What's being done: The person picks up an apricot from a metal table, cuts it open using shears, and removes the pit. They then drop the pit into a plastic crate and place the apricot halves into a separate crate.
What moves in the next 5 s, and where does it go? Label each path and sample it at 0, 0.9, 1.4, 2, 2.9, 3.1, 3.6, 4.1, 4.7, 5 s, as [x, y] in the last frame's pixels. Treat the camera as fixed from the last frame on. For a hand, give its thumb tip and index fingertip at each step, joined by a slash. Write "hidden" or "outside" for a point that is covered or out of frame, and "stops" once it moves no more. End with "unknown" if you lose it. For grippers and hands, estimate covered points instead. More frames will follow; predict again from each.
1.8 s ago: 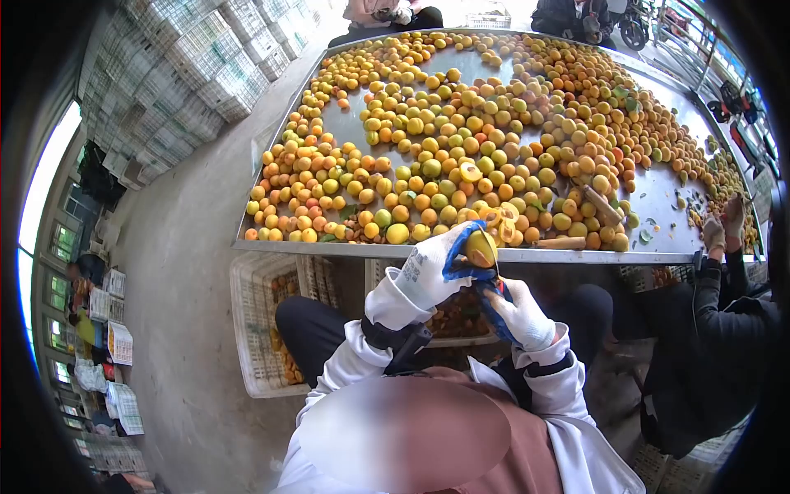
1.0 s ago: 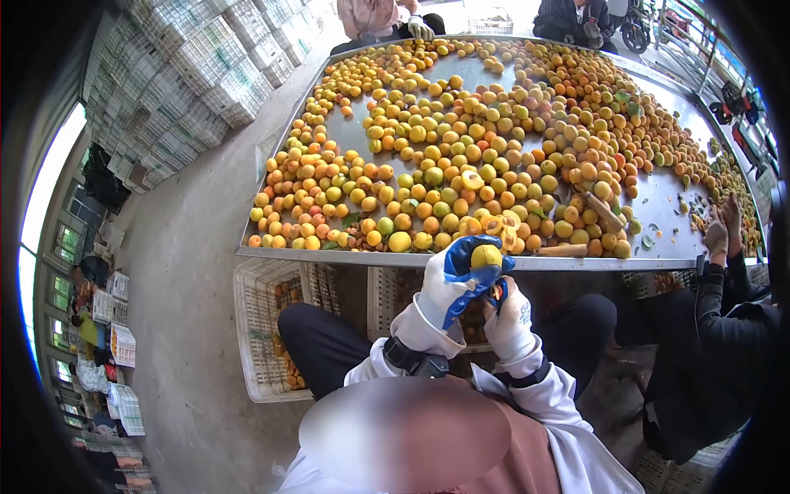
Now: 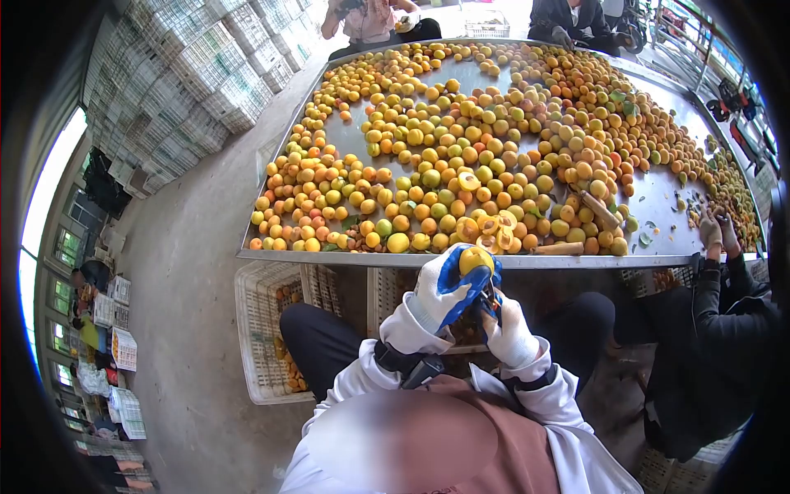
curved-blade shears: [494, 294] [491, 295] [484, 302] [481, 273] [485, 272] [491, 271] [494, 280] [501, 279] [495, 282] [502, 277]
yellow apricot: [475, 262] [477, 265] [482, 264] [466, 240] [473, 240] [481, 242] [486, 251] [489, 251] [486, 250] [497, 247]
left hand: [480, 270]/[487, 260] [491, 273]/[486, 260] [489, 270]/[495, 262] [473, 245]/[471, 227] [471, 247]/[477, 224] [473, 239]/[485, 234] [481, 253]/[487, 233] [489, 263]/[488, 236] [489, 254]/[485, 231] [496, 251]/[497, 232]
right hand: [483, 308]/[471, 298] [479, 303]/[463, 306] [485, 302]/[472, 320] [470, 281]/[469, 282] [475, 278]/[469, 281] [481, 277]/[476, 278] [480, 285]/[474, 288] [485, 285]/[475, 287] [482, 290]/[474, 291] [493, 282]/[486, 278]

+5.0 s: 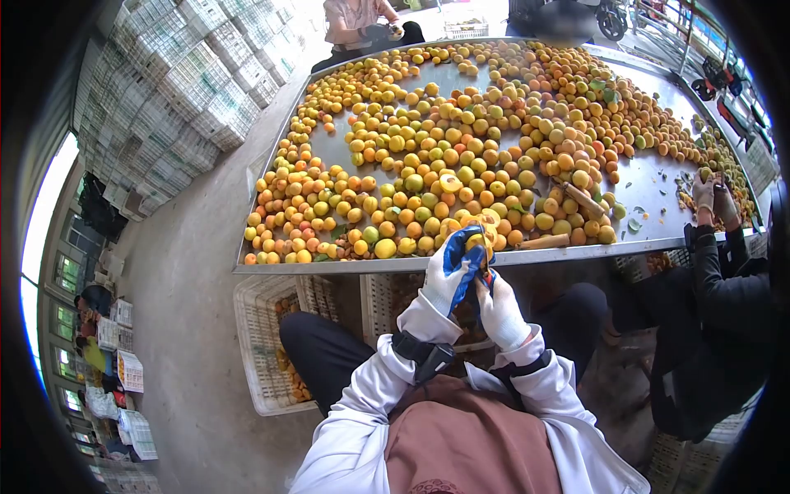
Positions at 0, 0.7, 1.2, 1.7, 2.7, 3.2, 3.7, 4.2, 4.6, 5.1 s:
curved-blade shears: [486, 274] [483, 278] [482, 279] [471, 274] [484, 264] [471, 274] [473, 284] [500, 231] [515, 235] [490, 209]
yellow apricot: [478, 246] [473, 248] [468, 249] [465, 250] hidden hidden hidden [454, 250] [421, 225] [246, 310]
left hand: [476, 249]/[477, 231] [480, 251]/[479, 235] [481, 250]/[469, 247] [465, 243]/[470, 246] [474, 263]/[481, 250] [491, 279]/[489, 272] [485, 281]/[490, 275] [441, 232]/[466, 222] [423, 217]/[431, 201] [253, 311]/[240, 300]
right hand: [478, 280]/[471, 276] [472, 286]/[465, 281] [472, 279]/[460, 284] [463, 276]/[451, 286] [471, 264]/[479, 256] [463, 279]/[477, 258] [468, 288]/[478, 262] [486, 236]/[482, 245] [503, 241]/[497, 247] [480, 210]/[480, 215]

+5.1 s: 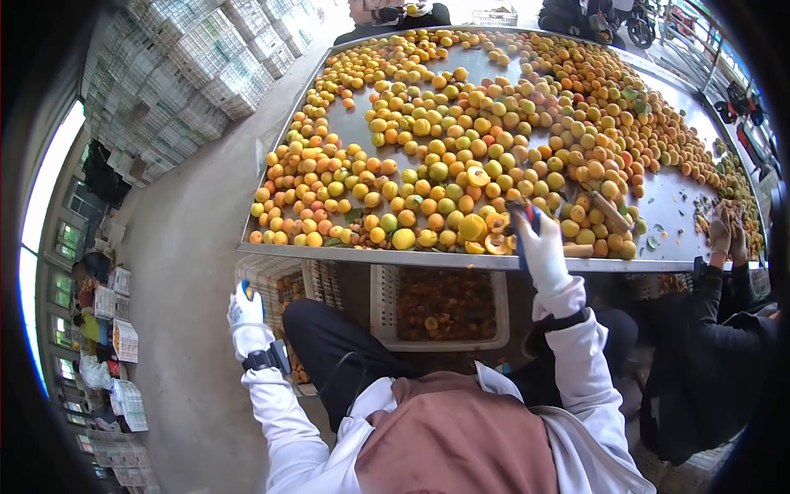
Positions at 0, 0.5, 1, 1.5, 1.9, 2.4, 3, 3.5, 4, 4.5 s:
curved-blade shears: [525, 214] [538, 235] [553, 245] [502, 268] [496, 286] [495, 277] [502, 297] [514, 296] [514, 288] [518, 285]
yellow-green apricot: hidden hidden [441, 158] [471, 218] [469, 239] [483, 248] [500, 268] [505, 264] [512, 260] [514, 257]
left hand: [256, 294]/[243, 281] [426, 184]/[412, 162] [448, 171]/[433, 145] [457, 229]/[463, 192] [465, 252]/[460, 209] [475, 251]/[483, 224] [477, 248]/[505, 247] [505, 282]/[510, 261] [504, 268]/[519, 263] [514, 272]/[516, 243]
right hand: [514, 214]/[513, 218] [526, 239]/[524, 242] [547, 251]/[547, 245] [498, 285]/[493, 273] [490, 302]/[485, 294] [488, 291]/[479, 271] [491, 299]/[486, 284] [504, 309]/[491, 294] [502, 297]/[495, 291] [503, 291]/[491, 286]

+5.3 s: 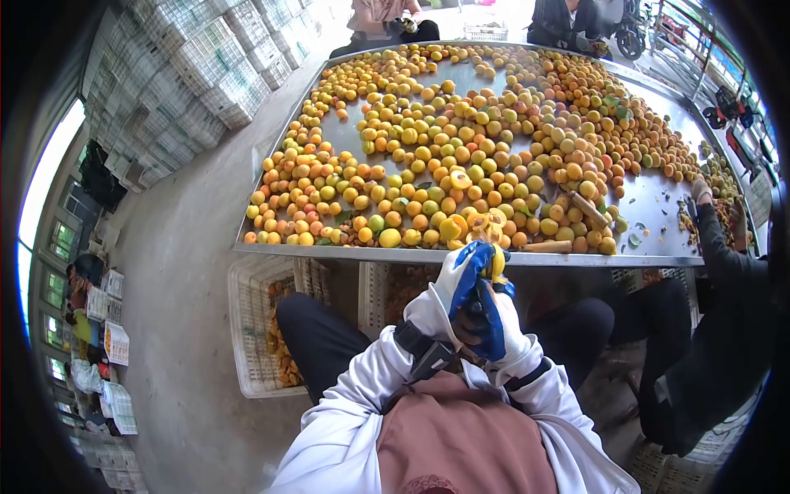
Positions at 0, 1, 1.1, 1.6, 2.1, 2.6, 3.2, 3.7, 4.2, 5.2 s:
curved-blade shears: [486, 294] [477, 244] [475, 247] [477, 227] [477, 188] [487, 180] [467, 212] [466, 218] [474, 235] [507, 255]
yellow-green apricot: [494, 263] [461, 273] [457, 274] [399, 251] [249, 286] hidden hidden hidden hidden hidden
small orange apricot: hidden hidden hidden hidden hidden hidden hidden hidden [387, 208] [420, 217]
left hand: [494, 267]/[496, 252] [473, 287]/[464, 252] [471, 285]/[459, 252] [382, 231]/[407, 235] [239, 273]/[247, 272] [394, 207]/[381, 185] [270, 262]/[266, 255] [398, 241]/[393, 224] [392, 223]/[388, 198] [425, 218]/[417, 201]
right hand: [486, 280]/[475, 303] [471, 259]/[462, 267] [464, 261]/[458, 262] [469, 237]/[458, 242] [462, 195]/[469, 186] [471, 188]/[474, 180] [454, 221]/[459, 207] [459, 224]/[465, 218] [470, 245]/[469, 236] [498, 266]/[497, 260]

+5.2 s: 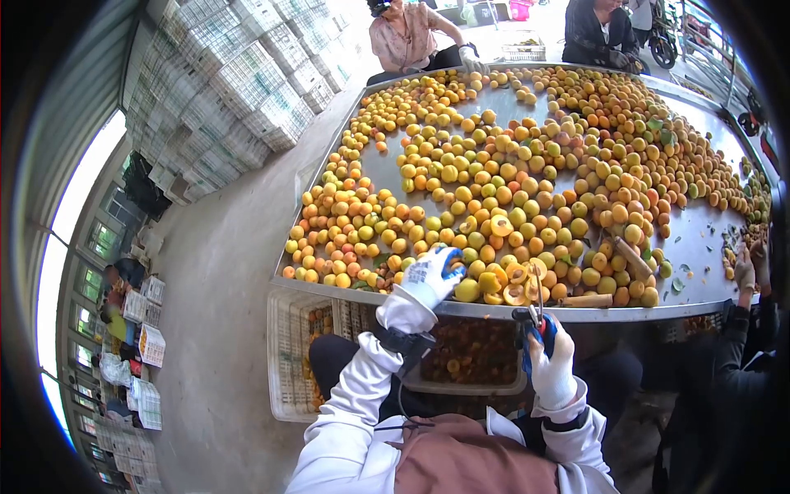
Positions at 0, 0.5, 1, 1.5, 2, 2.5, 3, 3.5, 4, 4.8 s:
curved-blade shears: [539, 322] [553, 310] [537, 311] [485, 326] [489, 342] [500, 339] [494, 356] [503, 339] [492, 339] [486, 351]
golden apricot: hidden hidden [454, 189] [461, 277] [461, 306] [477, 319] [475, 327] [490, 315] [488, 315] [472, 318]
left hand: [461, 270]/[454, 251] [454, 182]/[445, 156] [463, 203]/[456, 179] [445, 281]/[452, 257] [457, 316]/[457, 275] [470, 329]/[467, 282] [482, 346]/[478, 315] [487, 319]/[495, 308] [481, 309]/[493, 308] [485, 314]/[487, 313]
right hand: [530, 334]/[529, 327] [546, 322]/[545, 309] [528, 327]/[530, 307] [478, 340]/[479, 328] [482, 355]/[482, 346] [490, 349]/[481, 339] [485, 361]/[471, 352] [489, 347]/[483, 338] [481, 345]/[482, 335] [477, 352]/[469, 351]

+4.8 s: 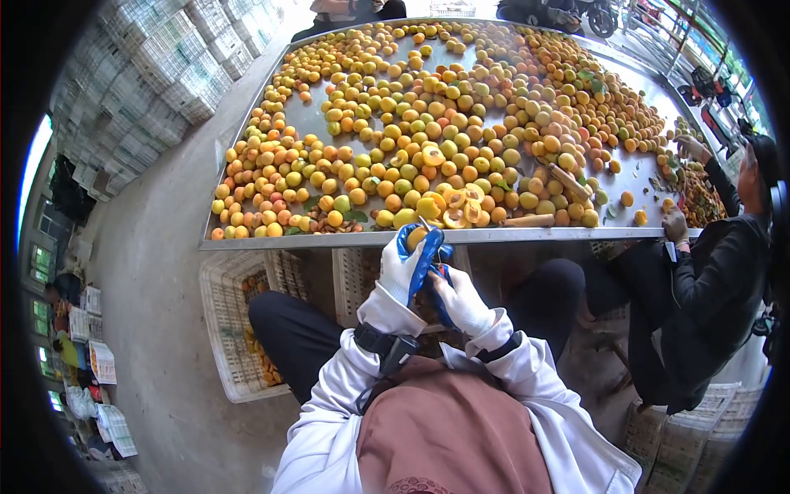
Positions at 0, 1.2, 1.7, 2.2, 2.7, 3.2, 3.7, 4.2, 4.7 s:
curved-blade shears: [438, 273] [445, 272] [431, 271] [417, 277] [417, 278] [457, 265] [469, 264] [465, 270] [430, 273]
golden apricot: [418, 240] [431, 243] [420, 249] [404, 253] [394, 252] [372, 228] hidden hidden hidden
round yellow apricot: hidden hidden hidden hidden hidden hidden hidden [370, 191] [381, 242]
left hand: [432, 232]/[433, 234] [445, 241]/[437, 242] [420, 245]/[427, 243] [401, 252]/[409, 249] [393, 274]/[397, 245] [379, 238]/[380, 225] [365, 215]/[363, 189] [374, 205]/[372, 175] [359, 242]/[380, 219]
right hand: [430, 274]/[420, 276] [437, 270]/[424, 284] [424, 271]/[415, 289] [407, 280]/[397, 285] [406, 292]/[403, 289] [441, 271]/[440, 269] [455, 269]/[454, 271] [452, 275]/[452, 275] [419, 282]/[422, 279]

